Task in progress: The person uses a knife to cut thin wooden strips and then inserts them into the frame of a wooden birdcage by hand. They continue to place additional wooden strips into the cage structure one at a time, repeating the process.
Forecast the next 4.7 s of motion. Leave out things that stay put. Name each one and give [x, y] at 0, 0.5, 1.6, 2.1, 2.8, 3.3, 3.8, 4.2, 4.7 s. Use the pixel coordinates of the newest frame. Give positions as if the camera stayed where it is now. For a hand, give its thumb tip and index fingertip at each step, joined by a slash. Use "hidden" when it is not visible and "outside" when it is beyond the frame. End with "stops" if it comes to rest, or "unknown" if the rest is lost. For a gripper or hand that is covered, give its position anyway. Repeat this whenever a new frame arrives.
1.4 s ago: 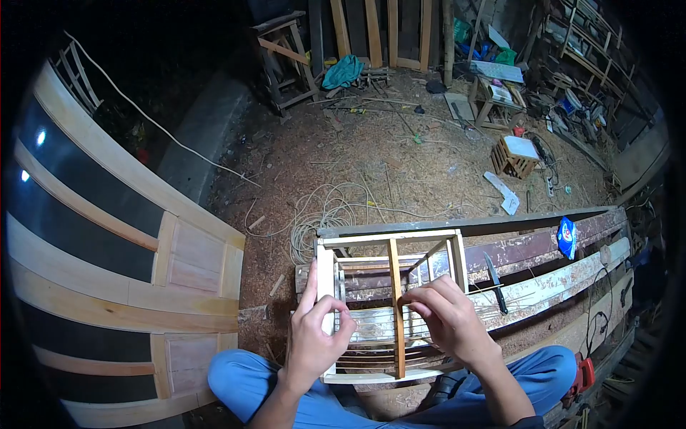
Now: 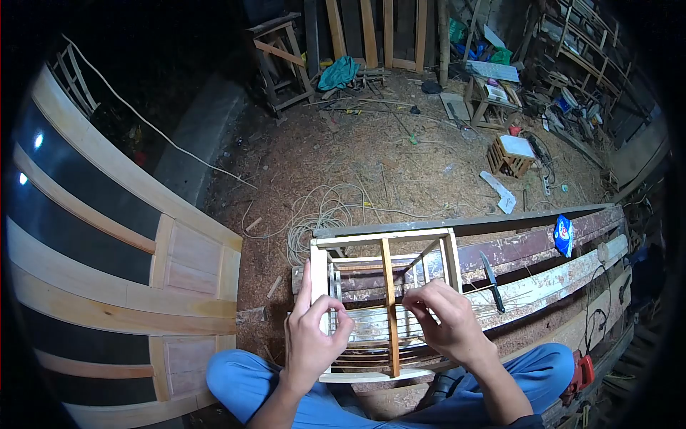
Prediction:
thin wooden strip: [373, 308] [386, 303] [388, 300] [403, 300] [429, 299] [421, 306] [423, 305] [429, 304] [433, 305]
left hand: [344, 311]/[338, 308] [353, 307]/[350, 298] [357, 307]/[360, 302] [372, 310]/[369, 307] [429, 299]/[429, 287] [437, 309]/[439, 299] [436, 309]/[440, 298] [441, 309]/[443, 299] [450, 306]/[446, 301]
right hand: [411, 305]/[406, 295] [426, 305]/[424, 292] [432, 305]/[417, 295] [443, 300]/[443, 292] [454, 303]/[457, 293] [450, 311]/[456, 299] [452, 306]/[460, 299] [457, 308]/[464, 299] [458, 306]/[466, 299]

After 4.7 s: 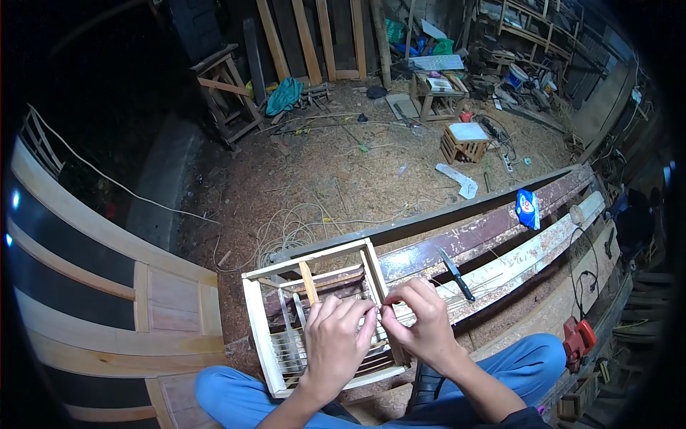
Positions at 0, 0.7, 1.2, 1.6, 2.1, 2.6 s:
right hand: [385, 309]/[391, 301] [390, 316]/[387, 301] [390, 325]/[381, 303] [402, 310]/[392, 292] [408, 293]/[388, 290] [402, 310]/[392, 294]

